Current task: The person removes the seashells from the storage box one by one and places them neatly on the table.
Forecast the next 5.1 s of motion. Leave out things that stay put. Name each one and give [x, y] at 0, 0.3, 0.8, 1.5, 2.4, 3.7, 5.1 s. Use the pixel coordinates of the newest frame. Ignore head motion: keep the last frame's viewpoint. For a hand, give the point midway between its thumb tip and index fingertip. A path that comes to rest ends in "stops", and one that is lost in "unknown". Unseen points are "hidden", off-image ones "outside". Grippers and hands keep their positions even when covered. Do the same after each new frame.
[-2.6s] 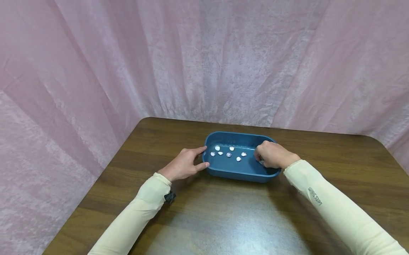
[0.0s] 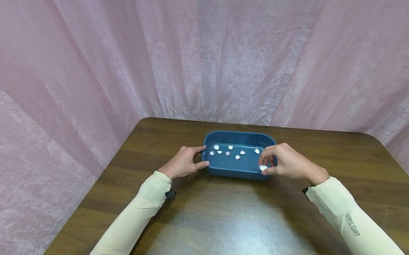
white seashell: [263, 167] [263, 171] [263, 179] [261, 194] [259, 195] [259, 194] hidden
right hand: [258, 170] [259, 175] [259, 182] [258, 198] [257, 198] [254, 196] [251, 190]

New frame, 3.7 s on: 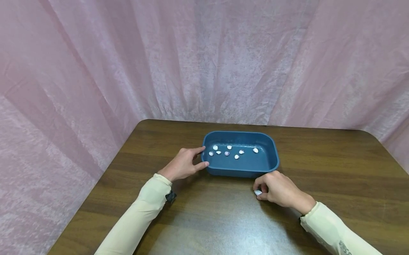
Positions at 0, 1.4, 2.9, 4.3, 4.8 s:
right hand: [253, 195] [250, 189] [252, 153] [252, 151] [250, 150]

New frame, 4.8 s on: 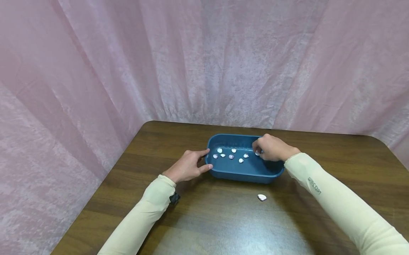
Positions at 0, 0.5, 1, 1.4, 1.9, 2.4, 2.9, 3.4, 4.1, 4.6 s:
white seashell: [258, 152] [254, 156] [254, 158] [252, 164] [252, 169] [250, 176] [250, 183] [250, 191] [250, 194] [250, 195]
right hand: [255, 153] [251, 156] [251, 159] [249, 164] [249, 171] [248, 178] [247, 185] [248, 192] [248, 196] [249, 197]

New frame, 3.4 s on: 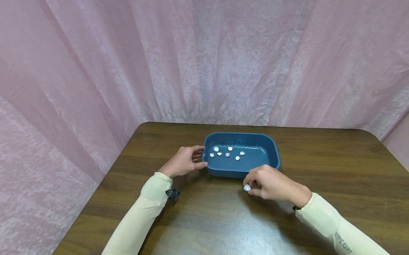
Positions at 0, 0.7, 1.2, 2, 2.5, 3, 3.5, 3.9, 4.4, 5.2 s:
right hand: [245, 189] [245, 193] [245, 194] [245, 192] [245, 192] [243, 185] [240, 170] [237, 160] [234, 151] [236, 150]

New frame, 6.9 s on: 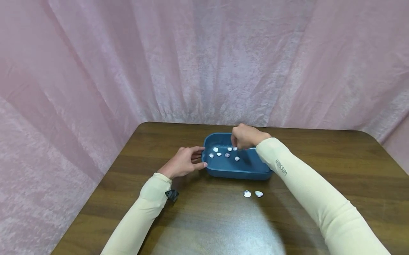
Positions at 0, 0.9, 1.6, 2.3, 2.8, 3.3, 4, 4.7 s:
white and lilac seashell: [235, 149] [234, 152] [235, 165] [237, 176] [236, 185] [236, 193] stops
right hand: [235, 148] [233, 153] [233, 166] [235, 177] [235, 185] [236, 195] stops

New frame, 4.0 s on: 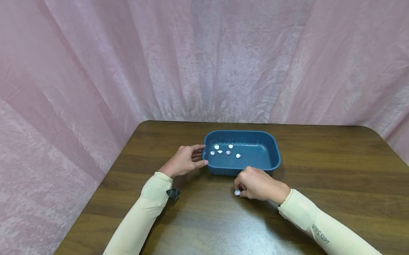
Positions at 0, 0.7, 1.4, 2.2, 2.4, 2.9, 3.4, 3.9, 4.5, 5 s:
right hand: [237, 194] [238, 193] [238, 191] [239, 166] [239, 162] [233, 150] [231, 147] [228, 147] stops

